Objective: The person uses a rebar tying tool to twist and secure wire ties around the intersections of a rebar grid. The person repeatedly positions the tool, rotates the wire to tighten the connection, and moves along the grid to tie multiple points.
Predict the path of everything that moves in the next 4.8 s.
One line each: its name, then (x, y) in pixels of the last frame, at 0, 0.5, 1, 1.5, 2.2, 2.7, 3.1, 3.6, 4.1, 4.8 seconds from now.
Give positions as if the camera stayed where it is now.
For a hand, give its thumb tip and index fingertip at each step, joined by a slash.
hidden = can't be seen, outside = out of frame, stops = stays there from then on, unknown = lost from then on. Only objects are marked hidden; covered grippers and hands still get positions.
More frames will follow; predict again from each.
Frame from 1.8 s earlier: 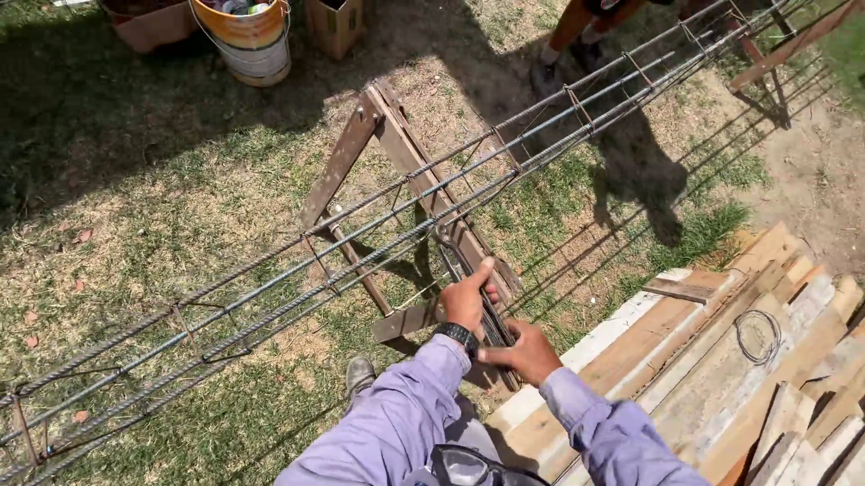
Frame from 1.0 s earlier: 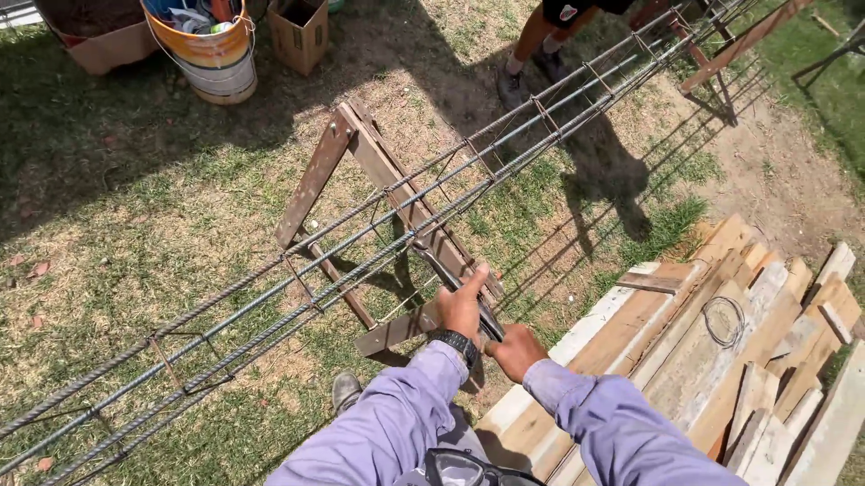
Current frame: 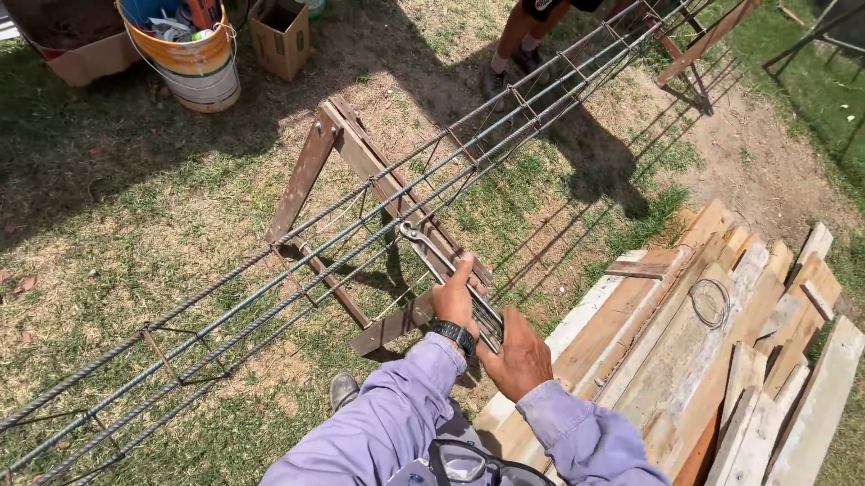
long steel tying pincers: (456, 282) (442, 321) (505, 284) (505, 279) (477, 248) (404, 293) (380, 277) (339, 257) (368, 218) (306, 240)
bundle of tie wire: (478, 305) (458, 352) (498, 346) (426, 377) (333, 416) hidden hidden hidden hidden (319, 312)
left hand: (468, 255)/(451, 280) (469, 303)/(464, 315) (511, 307)/(505, 291) (503, 317)/(489, 300) (351, 396)/(350, 402) (303, 382)/(316, 395) (293, 370)/(305, 387) (292, 359)/(308, 368) (300, 309)/(303, 293) (323, 288)/(317, 287)
right hand: (476, 341)/(500, 326) (460, 367)/(473, 377) (508, 339)/(498, 331) (520, 272)/(514, 274) (468, 210)/(465, 233) (388, 302)/(383, 311) (370, 290)/(377, 286) (357, 260)/(352, 256) (328, 230)/(344, 237) (300, 256)/(309, 245)

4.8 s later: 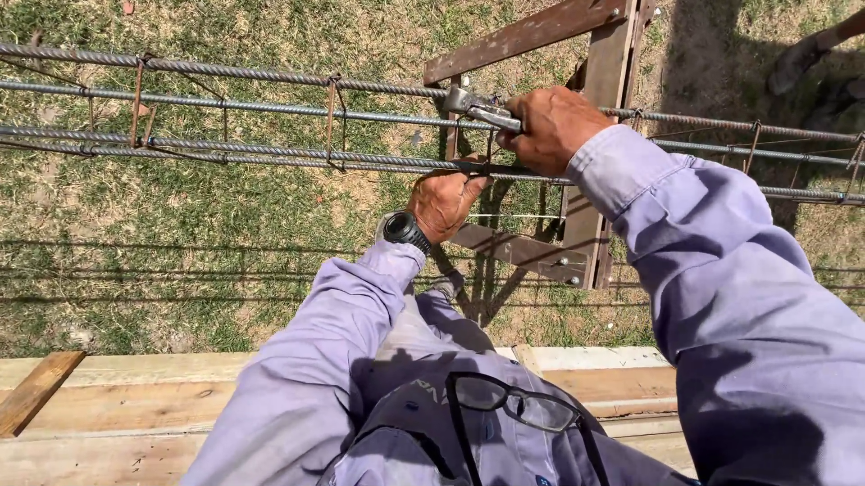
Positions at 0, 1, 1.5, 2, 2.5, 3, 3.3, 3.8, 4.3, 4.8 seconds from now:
long steel tying pincers: (520, 126) (527, 212) (542, 199) (523, 191) (515, 200) (519, 200) (519, 198) (516, 201) (512, 189) (517, 189)
bundle of tie wire: (457, 196) (446, 199) hidden hidden hidden hidden hidden (450, 198) (472, 221) (481, 218)
left hand: (482, 180)/(473, 172) (493, 193)/(478, 178) (481, 174)/(462, 192) (476, 175)/(464, 192) (487, 174)/(487, 156) (486, 180)/(487, 148) (486, 184)/(491, 144) (465, 182)/(454, 153) (472, 195)/(482, 193) (490, 200)/(482, 189)
right hand: (502, 137)/(515, 132) (530, 220)/(526, 188) (516, 191)/(517, 187) (500, 173)/(495, 171) (515, 151)/(493, 154) (517, 143)/(495, 158) (511, 153)/(496, 157) (487, 182)/(486, 161) (475, 179)/(489, 160) (482, 174)/(483, 157)

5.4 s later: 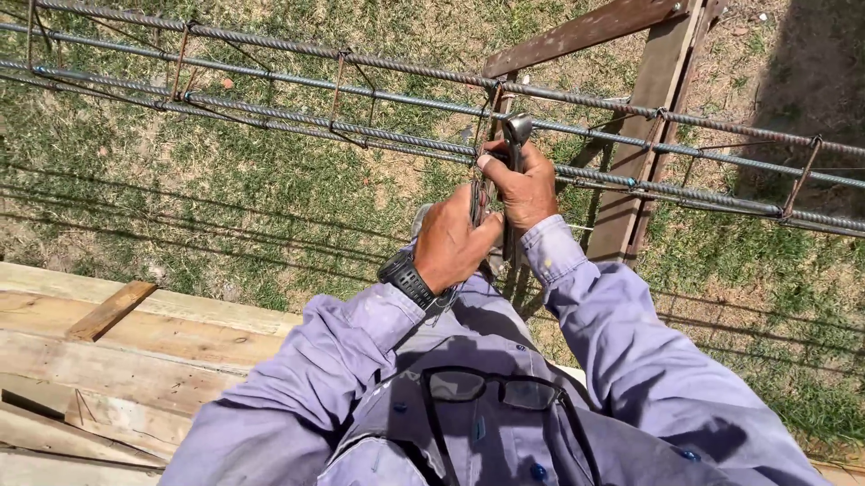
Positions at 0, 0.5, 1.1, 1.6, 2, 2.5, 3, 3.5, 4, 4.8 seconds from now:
long steel tying pincers: (514, 178) (517, 179) (514, 184) (512, 187) (537, 190) (588, 287) (531, 269) (536, 272) (510, 255) (503, 265)
bundle of tie wire: (473, 223) (453, 223) (431, 188) (468, 209) (485, 216) (487, 230) (479, 214) (476, 213) (473, 214) (500, 245)
left hand: (489, 211)/(482, 204) (487, 212)/(479, 206) (471, 143)/(474, 163) (490, 203)/(489, 189) (510, 219)/(498, 189) (513, 207)/(487, 194) (498, 190)/(477, 216) (498, 193)/(472, 221) (497, 207)/(465, 237) (529, 204)/(509, 243)
right hand: (480, 159)/(489, 141) (476, 158)/(484, 146) (480, 162)/(491, 150) (482, 171)/(488, 152) (501, 181)/(505, 150) (570, 295)/(560, 296) (514, 272)/(510, 265) (529, 276)/(518, 264) (517, 263)/(509, 302) (507, 336)/(514, 331)

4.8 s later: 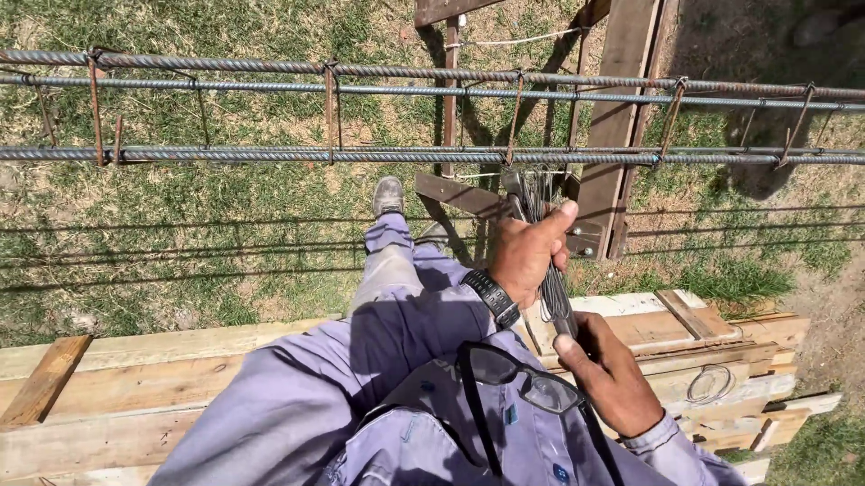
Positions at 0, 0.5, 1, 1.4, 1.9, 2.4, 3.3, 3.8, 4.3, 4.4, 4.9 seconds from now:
long steel tying pincers: (546, 270) (539, 271) (528, 286) (524, 256) (526, 284) (516, 283) (488, 281) (499, 301) (528, 310) (539, 309) (545, 269)
bundle of tie wire: (547, 257) (556, 257) (535, 264) (523, 247) (518, 257) (522, 266) (498, 265) (503, 282) (521, 274) (533, 277) (560, 277)
left hand: (571, 208)/(557, 252) (547, 228)/(570, 231) (555, 205)/(538, 234) (562, 217)/(546, 235) (564, 232)/(534, 254) (544, 235)/(563, 246) (546, 239)/(525, 260) (512, 238)/(499, 244) (488, 200)/(528, 222) (519, 212)/(540, 231) (583, 226)/(591, 234)
right hand: (563, 339)/(558, 325) (568, 320)/(522, 339) (557, 308)/(526, 327) (492, 328)/(515, 328) (515, 368)/(527, 360) (496, 393)/(514, 380) (464, 352)/(477, 348) (481, 360)/(459, 339) (533, 395)/(500, 347) (538, 401)/(510, 346) (545, 339)/(526, 332)

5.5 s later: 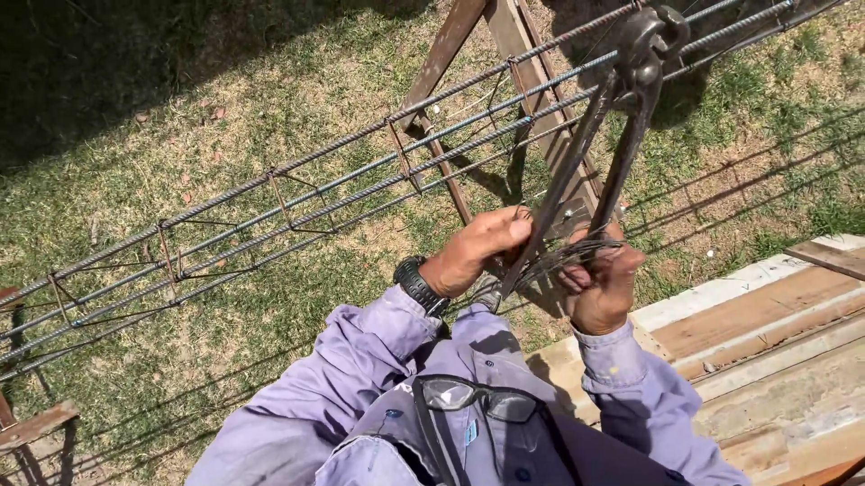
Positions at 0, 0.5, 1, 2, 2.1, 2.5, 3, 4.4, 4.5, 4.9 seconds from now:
long steel tying pincers: (595, 169) (599, 209) (740, 179) (540, 241) (521, 251) (521, 261) (548, 273) (450, 263) (427, 246) (408, 211)
bundle of tie wire: (538, 254) (559, 249) (472, 265) (476, 223) (463, 233) (430, 229) (397, 253) (348, 329) (336, 332) (305, 277)
left hand: (528, 226)/(534, 246) (554, 263)/(527, 270) (456, 239)/(472, 249) (421, 205)/(418, 182) (414, 201)/(454, 190) (448, 214)/(447, 197) (421, 225)/(426, 233) (344, 336)/(366, 338) (329, 328)/(343, 334) (291, 267)/(298, 251)
right hand: (638, 257)/(576, 243) (625, 182)/(582, 197) (802, 103)/(785, 126) (497, 262)/(491, 256) (485, 271)/(483, 266) (487, 271)/(489, 267) (531, 289)/(522, 283) (452, 278)/(416, 271) (421, 259)/(386, 241) (376, 203)/(376, 205)

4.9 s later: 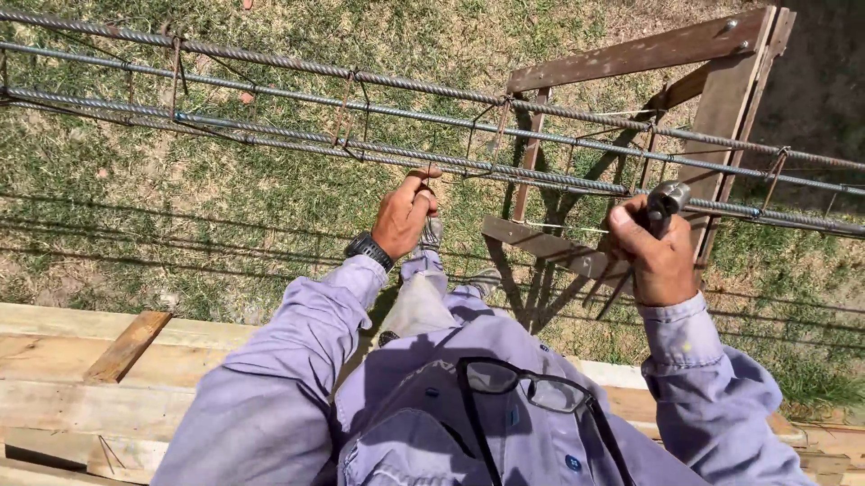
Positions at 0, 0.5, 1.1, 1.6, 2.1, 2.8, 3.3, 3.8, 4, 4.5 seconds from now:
long steel tying pincers: (646, 243) (554, 197) (513, 227) (523, 222) (560, 224) (520, 202) (538, 228) (535, 228) (514, 222) (603, 303)
bundle of tie wire: (427, 209) (456, 210) (458, 201) hidden hidden (430, 251) (480, 284) (517, 148) (537, 81) (586, 163)
left hand: (421, 191)/(433, 178) (480, 179)/(487, 182) (484, 179)/(478, 186) (490, 189)/(482, 186) (495, 177)/(478, 188) (467, 190)/(473, 177) (489, 228)/(488, 229) (514, 134)/(503, 127) (564, 56)/(546, 60) (587, 182)/(573, 150)
right hand: (613, 211)/(604, 211) (535, 133)/(520, 137) (483, 201)/(490, 194) (520, 217)/(524, 193) (516, 190)/(525, 173) (503, 149)/(501, 151) (514, 179)/(504, 157) (503, 206)/(499, 159) (493, 225)/(488, 167) (572, 307)/(550, 260)

